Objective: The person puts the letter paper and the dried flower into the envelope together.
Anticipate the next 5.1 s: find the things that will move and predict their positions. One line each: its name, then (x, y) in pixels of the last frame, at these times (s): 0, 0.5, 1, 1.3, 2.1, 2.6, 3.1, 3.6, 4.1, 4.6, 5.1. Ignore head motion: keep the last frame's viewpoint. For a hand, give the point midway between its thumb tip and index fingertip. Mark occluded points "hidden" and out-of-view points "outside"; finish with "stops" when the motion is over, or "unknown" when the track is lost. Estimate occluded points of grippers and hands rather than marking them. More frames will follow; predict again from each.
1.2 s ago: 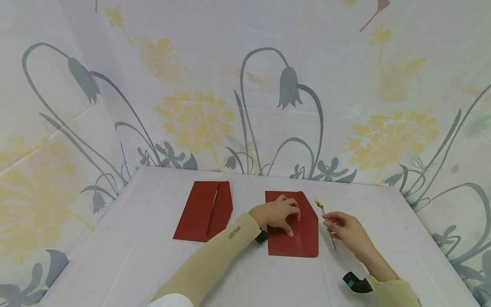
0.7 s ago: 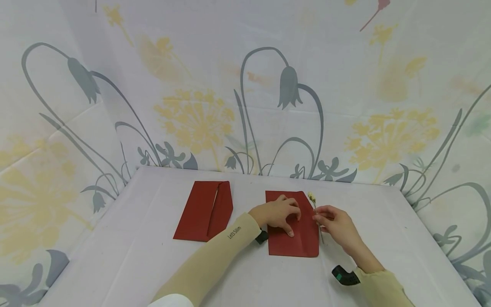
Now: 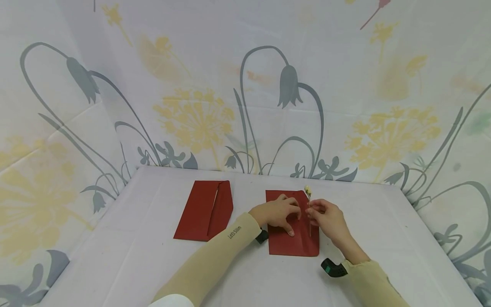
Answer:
dried flower with pale yellow bloom: (309, 211) (307, 213) (302, 217) (302, 219) (303, 221) hidden hidden hidden hidden hidden hidden
right hand: (309, 206) (308, 208) (305, 211) (305, 212) (304, 213) (301, 215) (299, 216) (299, 215) (297, 217) (300, 218) (305, 219)

